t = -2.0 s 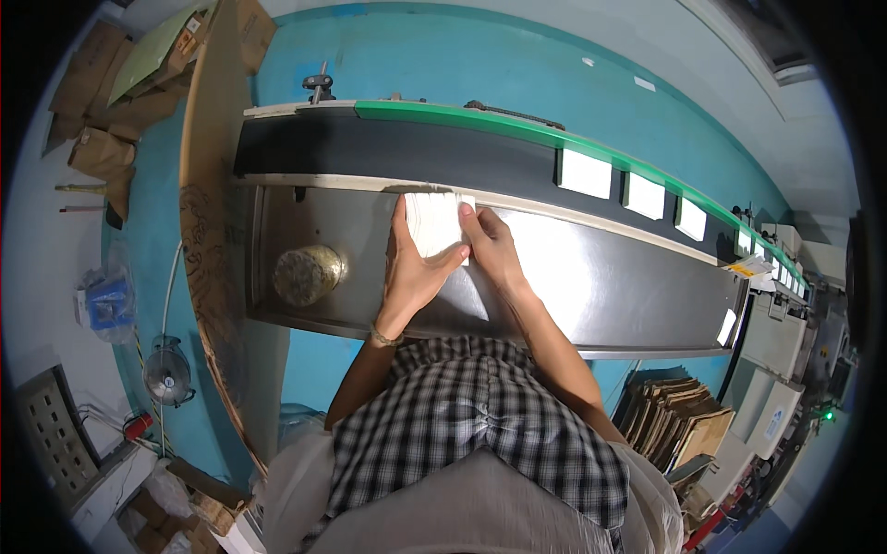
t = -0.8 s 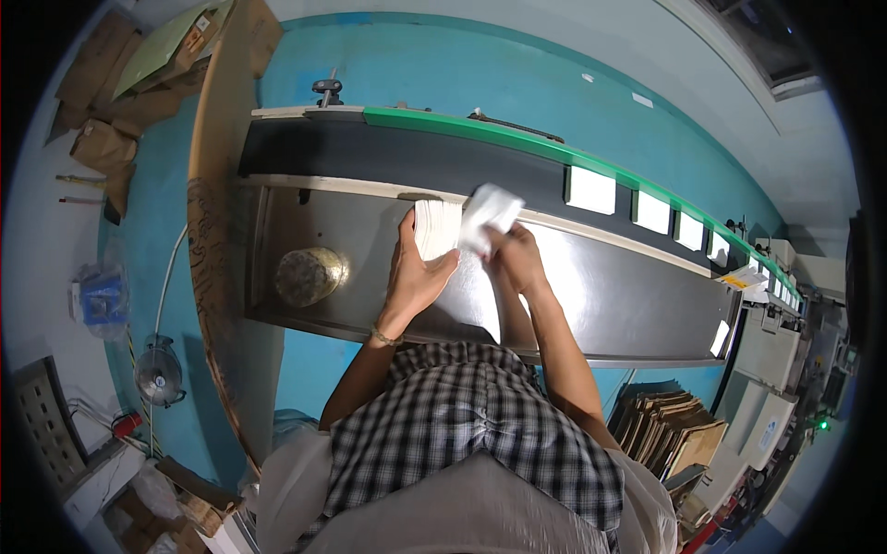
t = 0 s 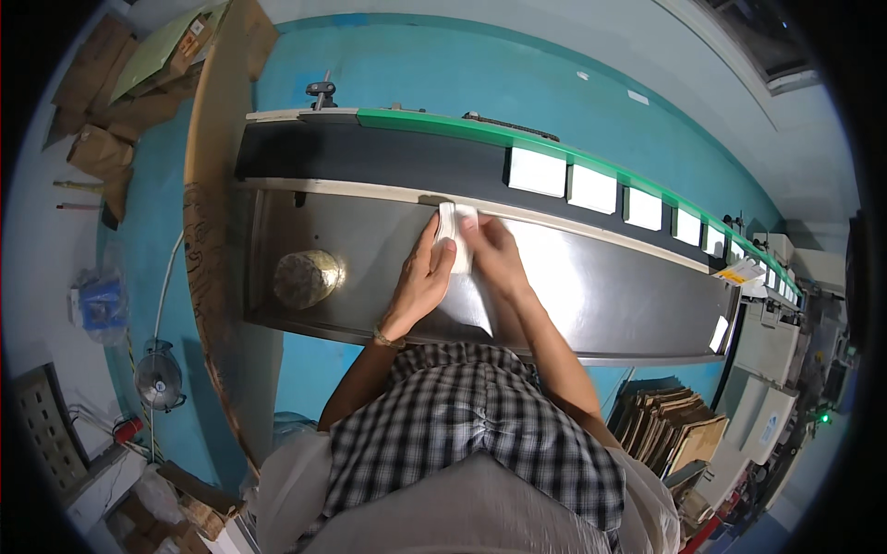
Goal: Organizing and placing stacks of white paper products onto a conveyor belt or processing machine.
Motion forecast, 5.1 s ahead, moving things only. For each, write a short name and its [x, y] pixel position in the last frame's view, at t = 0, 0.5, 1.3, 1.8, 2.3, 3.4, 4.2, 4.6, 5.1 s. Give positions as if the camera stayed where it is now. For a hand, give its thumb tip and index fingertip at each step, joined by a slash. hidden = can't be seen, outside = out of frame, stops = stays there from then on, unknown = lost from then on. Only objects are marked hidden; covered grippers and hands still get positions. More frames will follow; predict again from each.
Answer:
small stack of white folded paper: [449, 230] [433, 227] [481, 157] hidden hidden hidden hidden hidden hidden
long row of white folded paper: hidden hidden hidden hidden [166, 504] [166, 504] [164, 486] [169, 474] [172, 457]
pale tape-wrapped cylindrical weight: hidden hidden hidden hidden [160, 540] [157, 480] [186, 536] stops
brown tape-wrapped cylindrical weight: hidden hidden hidden hidden [146, 468] [146, 468] [142, 465] [142, 432] [132, 428]
left hand: [458, 248]/[431, 215] [446, 249]/[425, 218] [425, 273]/[420, 246] unknown
right hand: [474, 215]/[471, 224] [492, 195]/[483, 210] [435, 277]/[433, 278] [420, 222]/[420, 220] [374, 247]/[382, 238] [167, 448]/[139, 432] [162, 459]/[129, 445] [159, 436]/[143, 412] [155, 400]/[154, 388]

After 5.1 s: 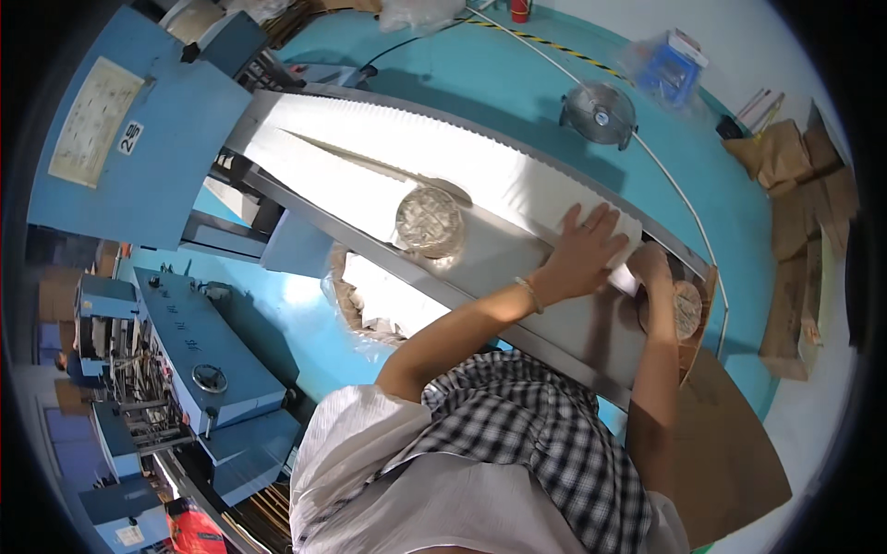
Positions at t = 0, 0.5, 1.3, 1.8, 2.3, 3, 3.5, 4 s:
long row of white folded paper: [520, 191] [499, 189] [522, 195] [523, 202] [511, 211] [518, 178] [542, 161] [754, 526]
left hand: [597, 271]/[615, 236] [376, 125]/[354, 125] [421, 135]/[391, 126] [435, 147]/[396, 112] [406, 174]/[381, 114] [443, 174]/[437, 112] [433, 157]/[428, 96] unknown
right hand: [621, 252]/[627, 251] [628, 235]/[632, 239] [608, 239]/[646, 246] [602, 257]/[650, 249] [607, 290]/[665, 273] [577, 235]/[628, 196] [606, 235]/[648, 192] unknown

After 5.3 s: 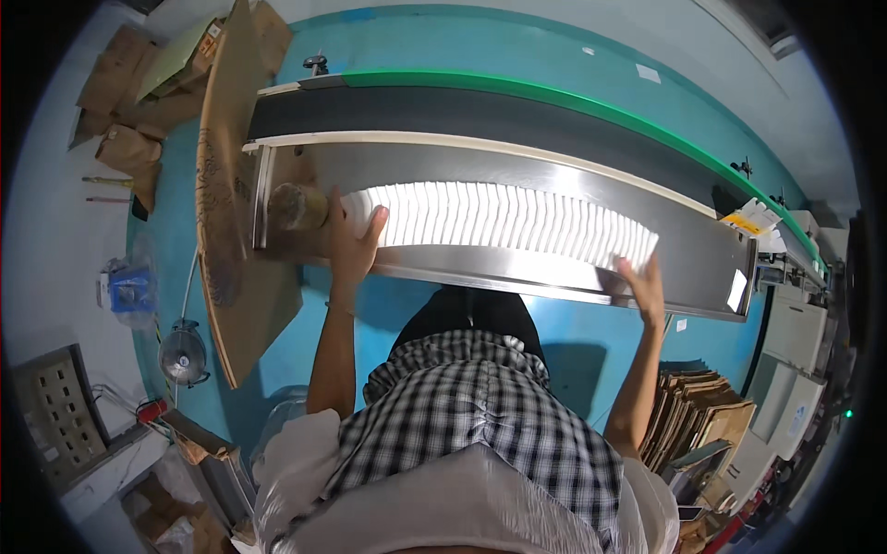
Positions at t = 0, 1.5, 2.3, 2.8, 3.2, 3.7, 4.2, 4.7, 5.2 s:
long row of white folded paper: [499, 217] [487, 203] [479, 201] [472, 200] [464, 199] [456, 200] [455, 199] [448, 198] [439, 197]
left hand: [386, 210]/[353, 191] [592, 223]/[598, 183] [583, 219]/[585, 180] [576, 219]/[579, 178] [566, 220]/[572, 177] [562, 219]/[564, 176] [555, 220]/[559, 169] [551, 212]/[552, 159] [545, 213]/[540, 165]
right hand: [622, 257]/[631, 243] [607, 217]/[600, 218] [614, 175]/[607, 180] [618, 171]/[609, 181] [592, 199]/[586, 202] [577, 203]/[569, 207] [568, 193]/[563, 199] [551, 184]/[550, 191] [548, 179]/[548, 186]

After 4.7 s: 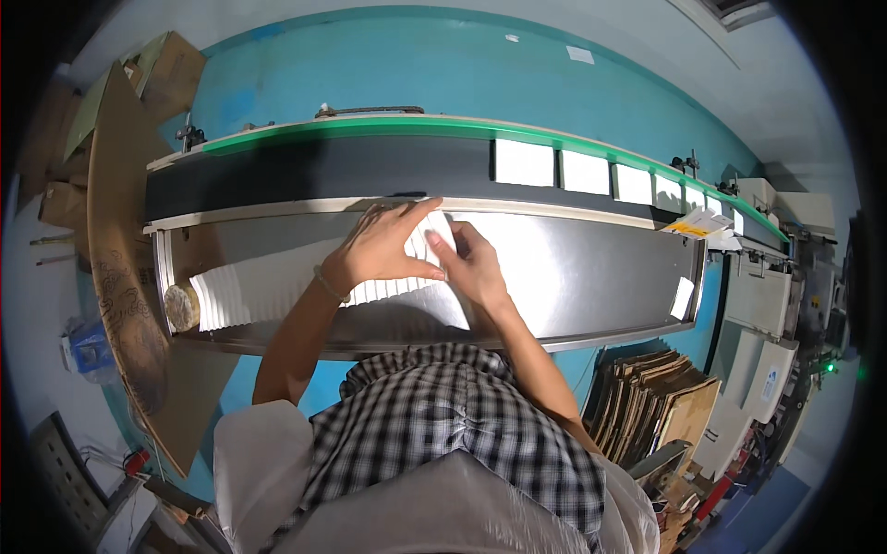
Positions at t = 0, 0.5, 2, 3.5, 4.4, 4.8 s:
long row of white folded paper: [322, 277] [315, 275] [296, 276] [293, 283] [277, 280] [274, 277]
left hand: [438, 272]/[438, 207] [432, 273]/[425, 214] [408, 273]/[402, 219] [391, 280]/[383, 227] [367, 271]/[357, 210] [364, 261]/[349, 210]
right hand: [440, 235]/[445, 236] [437, 228]/[442, 230] [437, 229]/[439, 226] [397, 223]/[404, 224] [361, 232]/[374, 235] [372, 231]/[382, 236]

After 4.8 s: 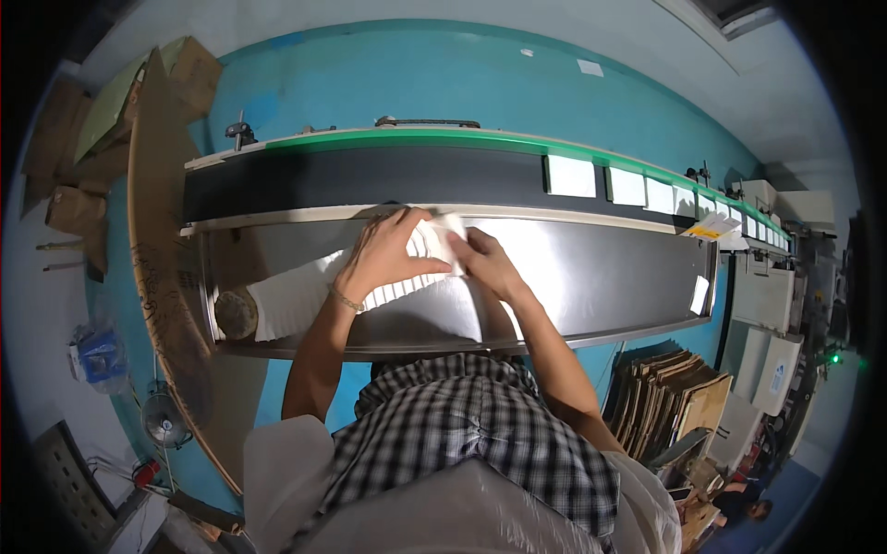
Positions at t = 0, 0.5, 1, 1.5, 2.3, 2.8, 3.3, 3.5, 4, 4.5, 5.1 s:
long row of white folded paper: [349, 284] [339, 279] [336, 278] [321, 267] [306, 269] [299, 270] [292, 268] [291, 267] [287, 264] [281, 263] [271, 261]
left hand: [445, 267]/[428, 218] [427, 282]/[420, 218] [417, 275]/[412, 218] [375, 271]/[374, 219] [366, 266]/[361, 220] [354, 271]/[349, 222] [343, 266]/[337, 218] [339, 265]/[335, 220] [329, 267]/[324, 217] [321, 262]/[316, 220] [306, 264]/[303, 220]
right hand: [447, 239]/[450, 245] [425, 247]/[434, 244] [421, 228]/[433, 223] [404, 221]/[413, 222] [403, 179]/[398, 189] [380, 235]/[388, 234] [349, 230]/[362, 235] [365, 220]/[372, 216] [336, 227]/[349, 231] [344, 227]/[353, 239] [320, 237]/[333, 237]

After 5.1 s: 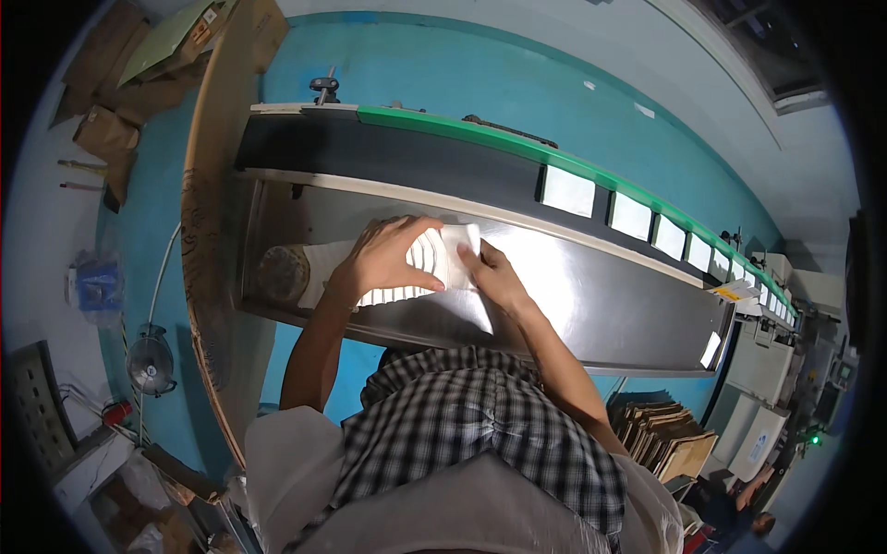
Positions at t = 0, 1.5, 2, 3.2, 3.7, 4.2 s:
long row of white folded paper: [378, 270] [349, 257] [331, 252] [309, 246] [294, 244] [283, 243]
left hand: [436, 287]/[436, 224] [393, 274]/[390, 222] [367, 272]/[363, 218] [345, 261]/[338, 217] [284, 254]/[262, 238] [257, 258]/[233, 260]
right hand: [452, 252]/[455, 252] [447, 198]/[441, 204] [383, 240]/[391, 243] [414, 162]/[428, 167] [330, 226]/[340, 225] [322, 240]/[347, 227]

